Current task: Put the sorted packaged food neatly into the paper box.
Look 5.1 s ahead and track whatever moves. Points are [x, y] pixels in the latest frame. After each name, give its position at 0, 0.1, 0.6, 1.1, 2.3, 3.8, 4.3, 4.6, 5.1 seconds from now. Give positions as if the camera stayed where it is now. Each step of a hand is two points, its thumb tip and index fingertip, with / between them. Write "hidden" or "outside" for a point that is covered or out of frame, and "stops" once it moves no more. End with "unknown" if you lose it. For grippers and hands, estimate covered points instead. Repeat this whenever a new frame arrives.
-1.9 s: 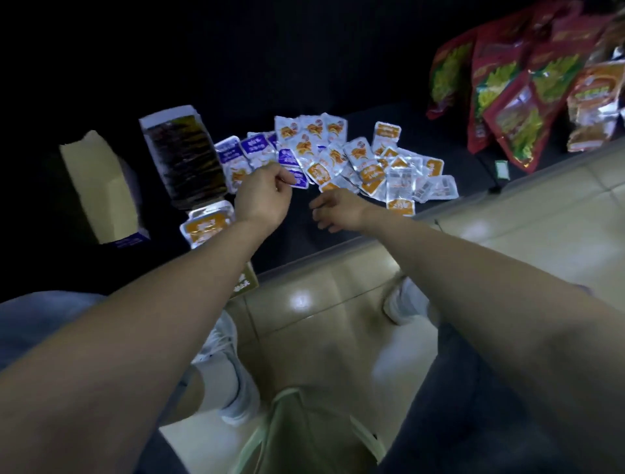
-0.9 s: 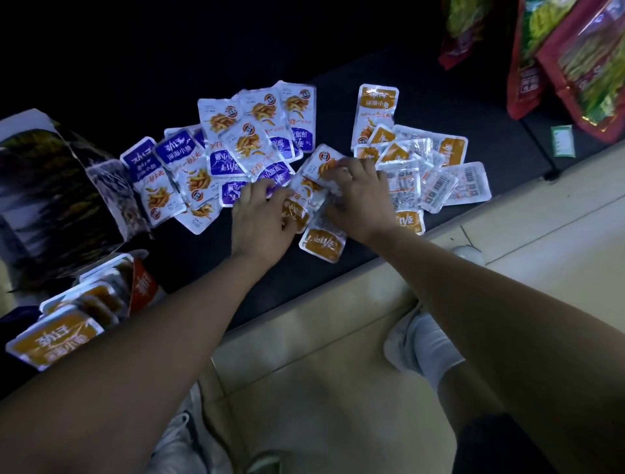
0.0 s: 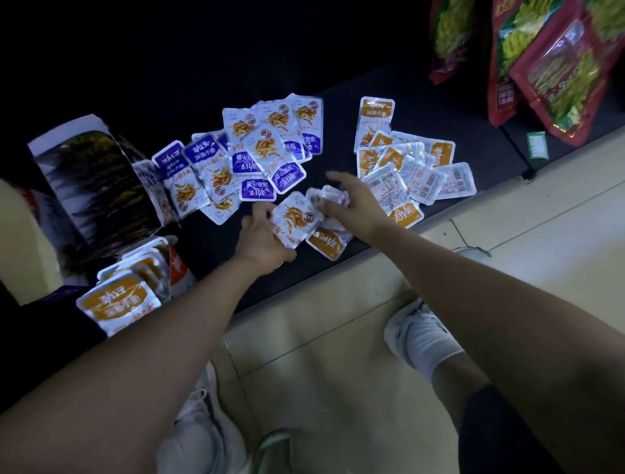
bunch of orange-and-white snack packets: [295, 219] [296, 223] [288, 208] [270, 231] [259, 229] [264, 224] [252, 219] [265, 224] [174, 226]
orange-and-white snack packet: [330, 200] [330, 198] [325, 205] [321, 211] [328, 195] [291, 208] [282, 215] [283, 219] [173, 240]
left hand: [293, 255]/[276, 213] [291, 259]/[286, 212] [288, 208]/[290, 207] [265, 223]/[260, 214] [242, 220]/[250, 207] [263, 225]/[268, 222] [265, 220]/[266, 216] [262, 224]/[273, 216] [113, 225]/[147, 245]
right hand: [318, 200]/[326, 173] [306, 207]/[311, 175] [302, 218]/[310, 210] [328, 224]/[348, 192] [351, 176]/[347, 168] [302, 218]/[296, 213] [303, 218]/[282, 216] [276, 207]/[266, 212] [150, 240]/[174, 197]

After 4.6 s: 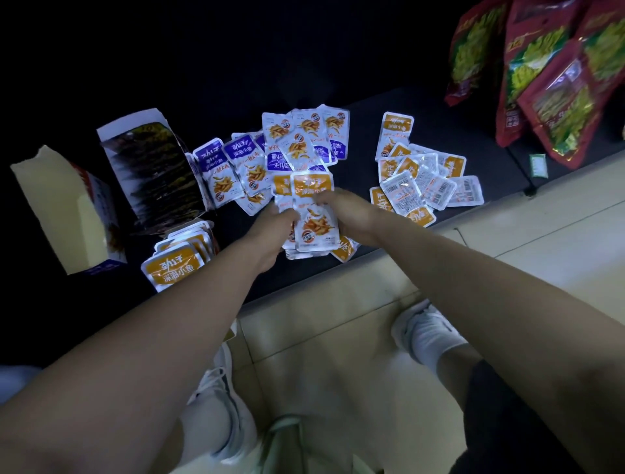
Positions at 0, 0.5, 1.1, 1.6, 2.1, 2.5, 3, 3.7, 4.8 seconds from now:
olive-green paper snack box: [184, 264] [184, 264] [215, 298] [223, 296] [221, 295] [219, 296] [221, 287] [219, 282] [209, 275]
bunch of orange-and-white snack packets: [298, 215] [229, 209] [182, 244] [185, 239] [192, 254] [194, 251] [184, 255] [186, 254] [170, 258]
orange-and-white snack packet: [315, 211] [231, 219] [184, 255] [187, 250] [195, 266] [200, 269] [189, 267] [190, 264] hidden
left hand: [298, 214]/[307, 208] [203, 193]/[219, 216] [161, 282]/[177, 280] [177, 312]/[176, 266] [173, 299]/[169, 258] [169, 288]/[170, 267] [167, 301]/[187, 280] [174, 286]/[156, 243] [154, 274]/[172, 274]
right hand: [312, 200]/[302, 204] [221, 212]/[237, 180] [176, 248]/[193, 218] [177, 246]/[195, 222] [187, 258]/[197, 242] [199, 268]/[200, 249] [180, 256]/[186, 242] [168, 270]/[177, 200] [189, 283]/[198, 253]

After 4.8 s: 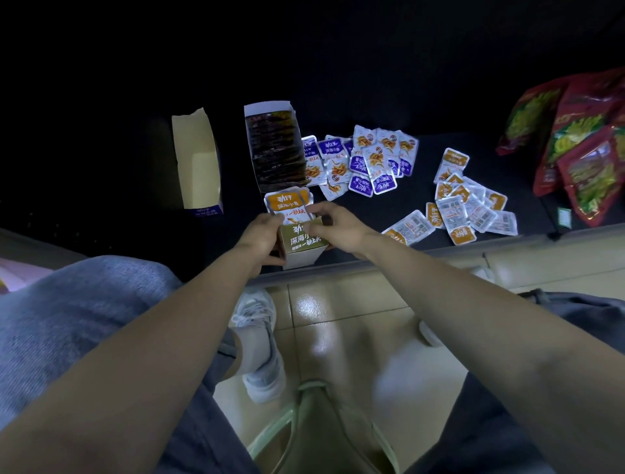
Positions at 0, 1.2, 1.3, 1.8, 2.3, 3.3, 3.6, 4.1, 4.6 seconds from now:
olive-green paper snack box: [298, 235] [301, 250] [301, 250] [296, 251] [296, 249] [325, 225] [325, 225] [320, 209] [320, 209]
bunch of orange-and-white snack packets: [292, 207] [299, 238] [302, 245] [300, 248] [300, 263] [332, 245] [332, 248] hidden hidden
left hand: [283, 214]/[289, 220] [300, 272]/[283, 223] [302, 266]/[269, 220] [294, 263]/[272, 222] [296, 277]/[271, 224] [336, 249]/[304, 215] [320, 251]/[306, 227] [399, 212]/[407, 214] [404, 246]/[393, 223]
right hand: [302, 229]/[306, 211] [315, 282]/[320, 231] [313, 285]/[320, 230] [302, 235]/[313, 212] [303, 260]/[315, 228] [331, 246]/[343, 219] [338, 258]/[351, 225] [416, 234]/[411, 229] [422, 230]/[426, 221]

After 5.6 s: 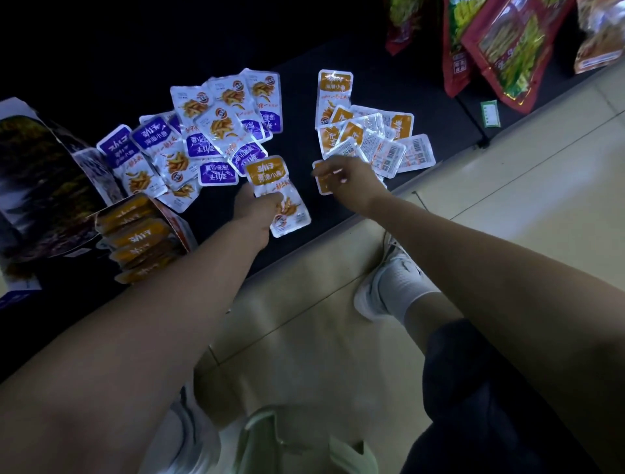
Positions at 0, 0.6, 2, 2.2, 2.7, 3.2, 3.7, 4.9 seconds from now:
orange-and-white snack packet: [278, 195] [264, 202] [255, 204] [251, 204] [238, 204] [252, 201] [241, 206] hidden
orange-and-white snack packet: [347, 161] [330, 167] [274, 201] [271, 202] [260, 204] [267, 205] hidden hidden
orange-and-white snack packet: hidden hidden [338, 168] [332, 172] [317, 175] [290, 189] [265, 201] [243, 204]
orange-and-white snack packet: [319, 178] [319, 178] [319, 178] [319, 178] [319, 178] [319, 178] [306, 174] [272, 194]
left hand: [280, 199]/[280, 189] [258, 202]/[260, 188] [269, 198]/[263, 189] [267, 199]/[261, 191] [255, 199]/[251, 192] [264, 195]/[267, 189] [262, 198]/[249, 189] [245, 197]/[258, 193]
right hand: [332, 183]/[316, 173] [327, 170]/[350, 129] [324, 204]/[330, 165] [325, 202]/[339, 162] [327, 176]/[323, 174] [296, 195]/[300, 188] [313, 183]/[319, 155] [293, 212]/[299, 211]

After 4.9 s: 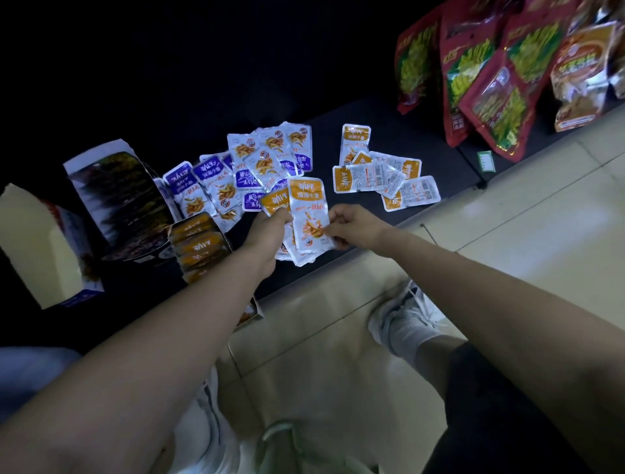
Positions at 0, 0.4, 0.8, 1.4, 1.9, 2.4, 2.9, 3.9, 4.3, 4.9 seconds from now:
olive-green paper snack box: [207, 256] [207, 256] [207, 256] [222, 270] [220, 272] [221, 270] [224, 265] [218, 268] stops
orange-and-white snack packet: [285, 223] [252, 235] hidden hidden hidden hidden hidden hidden hidden hidden
orange-and-white snack packet: [310, 215] [280, 239] [241, 276] [232, 248] [245, 280] [219, 309] [222, 313] [216, 317] [217, 315] [225, 317]
left hand: [288, 217]/[297, 215] [284, 242]/[280, 224] [230, 284]/[232, 248] [210, 317]/[194, 306] [200, 309]/[203, 322] [220, 334]/[212, 327] [222, 326]/[215, 336] [231, 317]/[179, 267] [228, 318]/[181, 268] [214, 321]/[191, 274]
right hand: [324, 231]/[329, 230] [287, 235]/[285, 235] [229, 268]/[229, 256] [222, 244]/[236, 211] [237, 277]/[236, 251] [219, 317]/[214, 287] [221, 321]/[223, 277] [217, 284]/[227, 269] [219, 285]/[231, 267] [232, 286]/[246, 282]

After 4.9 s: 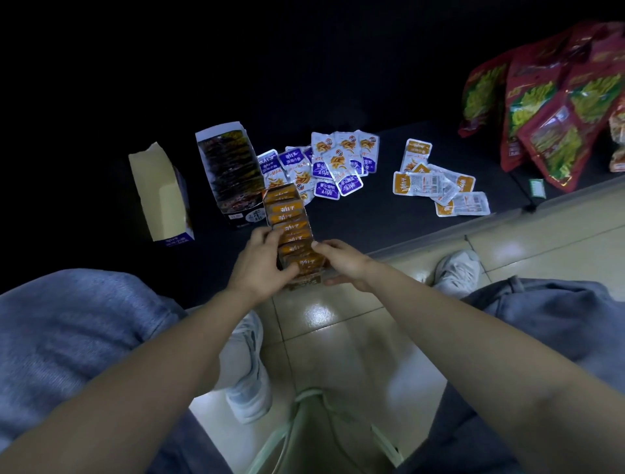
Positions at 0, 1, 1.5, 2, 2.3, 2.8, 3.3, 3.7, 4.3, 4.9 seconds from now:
olive-green paper snack box: [293, 235] [287, 208] stops
orange-and-white snack packet: [416, 185] [413, 182] [406, 168] [374, 191] [362, 196] [372, 197] [365, 201] [369, 188] [375, 184] [356, 184]
orange-and-white snack packet: [442, 189] [430, 183] [424, 181] [393, 196] [414, 173] [393, 191] [382, 198] [385, 195] [391, 196] [374, 196]
orange-and-white snack packet: [462, 204] [462, 204] [462, 204] [462, 204] [462, 204] [462, 204] [420, 204] [392, 203] [394, 193] [373, 193]
orange-and-white snack packet: [455, 179] [455, 179] [455, 179] [455, 179] [455, 179] [455, 179] [455, 179] [455, 179] [455, 179] [434, 168]
left hand: [296, 262]/[283, 225] [394, 205]/[400, 187] [398, 167]/[397, 182] [376, 185]/[378, 185] [362, 184]/[365, 190] [389, 194]/[384, 193] [377, 202]/[370, 199] [386, 199]/[382, 194] [392, 197]/[391, 189] [374, 195]/[364, 192]
right hand: [311, 242]/[317, 245] [418, 186]/[430, 169] [413, 179]/[418, 173] [392, 196]/[392, 183] [414, 183]/[415, 181] [417, 193]/[418, 185] [415, 196]/[420, 191] [392, 185]/[392, 188] [418, 184]/[421, 182] [438, 174]/[440, 180]

